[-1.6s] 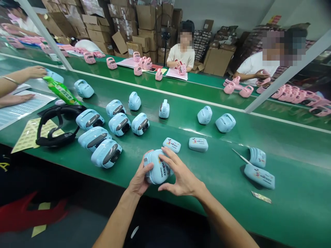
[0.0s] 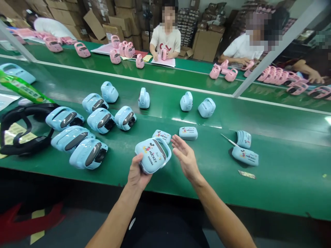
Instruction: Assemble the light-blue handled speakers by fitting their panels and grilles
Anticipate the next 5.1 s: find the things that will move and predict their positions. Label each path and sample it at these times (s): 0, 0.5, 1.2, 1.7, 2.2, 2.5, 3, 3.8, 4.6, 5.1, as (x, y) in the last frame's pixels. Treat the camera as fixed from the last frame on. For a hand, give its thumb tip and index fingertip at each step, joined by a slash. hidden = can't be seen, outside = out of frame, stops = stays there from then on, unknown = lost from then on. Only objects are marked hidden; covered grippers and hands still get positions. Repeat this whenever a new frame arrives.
light-blue handled speaker: (153, 154) (164, 155) (160, 155) (158, 157) (153, 94) (145, 100) stops
light-blue handled speaker: (186, 102) (186, 102) (186, 102) (186, 102) (186, 102) (166, 93) (169, 110) (129, 164) (139, 167) (140, 169)
light-blue Mickey panel: (151, 156) (159, 165) (158, 166) (157, 164) hidden hidden hidden hidden hidden hidden
light-blue Mickey panel: (162, 136) (162, 136) (162, 136) (162, 136) (162, 136) (162, 136) (162, 136) (160, 138) (152, 165) (153, 166)
left hand: (145, 152)/(148, 144) (155, 164)/(153, 147) (147, 146)/(154, 151) (141, 139)/(153, 146) (141, 149)/(142, 148) (140, 148)/(142, 148) (150, 148)/(144, 137) (120, 152)/(134, 150) (140, 161)/(143, 148) (144, 163)/(143, 150)
right hand: (168, 155)/(168, 136) (164, 168)/(169, 141) (169, 146)/(165, 152) (163, 144)/(163, 149) (155, 99)/(157, 100) (165, 96)/(167, 92) (170, 110)/(165, 104) (164, 148)/(153, 133) (150, 188)/(143, 152) (150, 188)/(143, 153)

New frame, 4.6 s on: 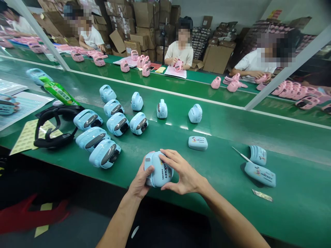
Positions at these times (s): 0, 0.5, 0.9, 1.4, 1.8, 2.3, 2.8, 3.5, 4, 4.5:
light-blue handled speaker: (156, 169) (156, 170) (157, 169) (160, 165) (169, 156) (170, 159) (164, 158) (165, 167) (162, 167) (165, 165)
light-blue Mickey panel: (164, 169) (165, 170) (166, 168) (165, 166) (165, 163) (164, 167) (160, 163) (169, 170) (168, 169) (169, 167)
left hand: (153, 164)/(154, 152) (157, 166)/(155, 154) (159, 164)/(156, 154) (158, 159)/(156, 153) (164, 168)/(156, 148) (161, 162)/(160, 150) (154, 169)/(150, 145) (163, 156)/(164, 154) (162, 161)/(162, 154) (164, 157)/(164, 152)
right hand: (161, 192)/(157, 155) (161, 192)/(158, 156) (160, 189)/(157, 156) (160, 187)/(157, 151) (173, 164)/(179, 145) (169, 168)/(177, 144) (171, 166)/(175, 145) (167, 188)/(159, 158) (168, 189)/(158, 160) (170, 182)/(160, 156)

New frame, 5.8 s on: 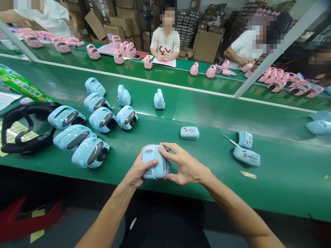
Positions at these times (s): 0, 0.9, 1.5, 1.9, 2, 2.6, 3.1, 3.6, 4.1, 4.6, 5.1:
light-blue handled speaker: (155, 162) (154, 163) (163, 149) (164, 151) (165, 151) (165, 150) (162, 148) (182, 102) (176, 100) stops
light-blue handled speaker: (159, 100) (159, 100) (159, 100) (159, 100) (159, 100) (159, 100) (159, 100) (159, 100) (124, 77) (152, 100) (155, 152)
light-blue Mickey panel: (164, 162) (162, 167) (159, 157) (162, 160) (162, 160) (161, 161) (159, 158) hidden hidden hidden hidden
left hand: (159, 158)/(155, 147) (154, 168)/(153, 146) (158, 167)/(151, 142) (161, 152)/(158, 143) (161, 152)/(158, 144) (151, 140)/(158, 143) (146, 137)/(155, 141) (146, 146)/(145, 142) (144, 145)/(147, 143) (148, 144)/(140, 133) (152, 158)/(144, 142)
right hand: (164, 179)/(156, 148) (156, 187)/(156, 149) (171, 153)/(169, 139) (168, 154)/(171, 138) (168, 155)/(171, 138) (162, 162)/(166, 143) (163, 158)/(164, 145) (180, 109)/(185, 105) (136, 96)/(135, 90) (145, 108)/(144, 104) (181, 137)/(176, 126)

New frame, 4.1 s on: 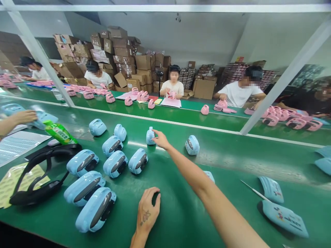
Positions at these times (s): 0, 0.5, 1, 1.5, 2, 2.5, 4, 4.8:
light-blue handled speaker: (151, 136) (182, 167) (180, 220) (173, 220) (172, 227) (174, 240) (176, 241) (179, 218)
light-blue Mickey panel: (209, 176) (209, 176) (203, 175) (199, 169) (181, 206) (180, 228) (183, 234) (165, 214)
left hand: (158, 194)/(160, 192) (162, 193)/(154, 179) (169, 218)/(158, 191) (157, 206)/(155, 192) (163, 209)/(155, 192) (167, 220)/(163, 196) (172, 221)/(168, 202) (154, 208)/(160, 188)
right hand: (151, 138)/(151, 132) (161, 151)/(160, 147) (199, 185)/(192, 170) (202, 179)/(195, 166) (181, 211)/(176, 191) outside/(169, 208) outside/(166, 218) (185, 226)/(180, 189)

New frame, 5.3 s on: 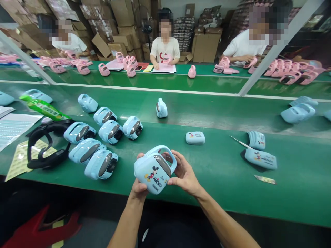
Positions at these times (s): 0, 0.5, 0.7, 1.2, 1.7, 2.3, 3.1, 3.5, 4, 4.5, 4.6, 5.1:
light-blue handled speaker: (155, 169) (170, 156) (171, 154) (166, 153) (164, 150) (163, 154) (168, 147) (194, 104) (196, 105) (196, 105) (196, 105) (190, 106)
light-blue handled speaker: (132, 128) (132, 128) (132, 128) (132, 128) (132, 128) (132, 128) (132, 128) (129, 126) (132, 142) (143, 158) (143, 156) (133, 138)
light-blue Mickey panel: (153, 175) (166, 163) (169, 162) (166, 162) (165, 157) (164, 163) (168, 153) hidden hidden hidden hidden hidden
left hand: (144, 183)/(142, 156) (152, 153)/(158, 145) (157, 145)/(163, 146) (152, 145)/(160, 147) (149, 141)/(158, 144) (151, 144)/(159, 145) (137, 143)/(141, 138) (129, 130)/(120, 126) (128, 134)/(126, 135) (131, 156)/(134, 149) (134, 157)/(133, 148) (144, 143)/(132, 137)
right hand: (168, 187)/(170, 150) (172, 167)/(174, 149) (171, 161)/(173, 147) (175, 141)/(172, 150) (176, 136)/(168, 141) (170, 143)/(168, 146) (178, 132)/(176, 138) (194, 99)/(195, 101) (192, 133)/(189, 124) (193, 142)/(186, 133) (191, 135)/(187, 125) (188, 103)/(190, 103)

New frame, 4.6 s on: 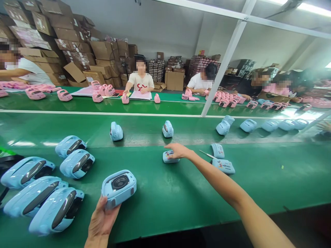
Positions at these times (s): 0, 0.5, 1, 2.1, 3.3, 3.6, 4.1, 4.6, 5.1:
light-blue handled speaker: (168, 130) (164, 130) (154, 163) (145, 188) (147, 183) (148, 185) (153, 181) (150, 183) (143, 183)
light-blue handled speaker: (119, 189) (108, 169) (109, 170) stops
light-blue Mickey panel: hidden hidden (146, 172) (131, 203) (148, 190) (145, 186) (152, 182) hidden hidden
left hand: (108, 192)/(107, 181) (121, 172)/(107, 168) (116, 178)/(108, 171) (124, 196)/(137, 179) (142, 181)/(141, 179) (136, 182)/(139, 179) (146, 177)/(143, 169) (148, 178)/(152, 175) (148, 182)/(154, 182)
right hand: (168, 156)/(164, 147) (164, 127)/(165, 128) (149, 150)/(157, 156) (144, 216)/(144, 172) (160, 178)/(151, 179) (158, 180)/(150, 178) (161, 184)/(158, 179) (141, 182)/(142, 185) (147, 187)/(143, 193)

